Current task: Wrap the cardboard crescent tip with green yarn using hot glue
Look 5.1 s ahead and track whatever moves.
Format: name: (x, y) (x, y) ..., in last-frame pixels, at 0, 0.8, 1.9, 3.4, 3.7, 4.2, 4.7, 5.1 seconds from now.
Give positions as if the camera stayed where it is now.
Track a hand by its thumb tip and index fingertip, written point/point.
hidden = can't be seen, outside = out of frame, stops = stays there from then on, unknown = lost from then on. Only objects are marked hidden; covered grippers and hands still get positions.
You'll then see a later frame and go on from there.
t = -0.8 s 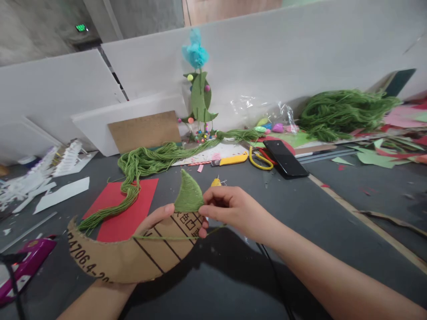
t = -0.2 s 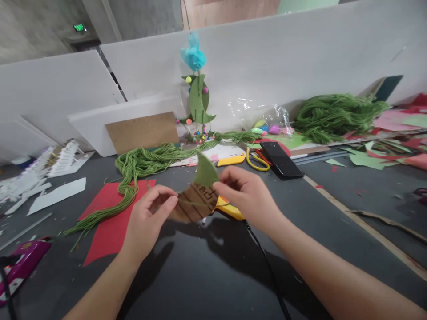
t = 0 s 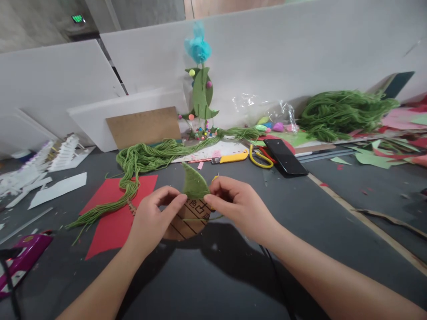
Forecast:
cardboard crescent with green yarn-wrapped tip: (181, 220) (171, 226) (173, 229) (191, 174) (185, 174) (199, 150) (202, 158) (210, 170)
single green yarn strand: (195, 220) (252, 189) (252, 191) (275, 209) (261, 218) (259, 218) (255, 214) (253, 215)
left hand: (184, 193)/(181, 200) (180, 195)/(165, 209) (182, 197)/(171, 210) (189, 183)/(190, 183) (175, 188)/(181, 184) (176, 189)/(178, 183) (179, 191)/(180, 188) (181, 192)/(181, 188)
right hand: (207, 196)/(216, 203) (201, 198)/(198, 184) (203, 195)/(203, 202) (206, 175)/(204, 178) (189, 199)/(188, 199) (192, 200)/(187, 196) (191, 206)/(185, 203) (189, 209)/(187, 211)

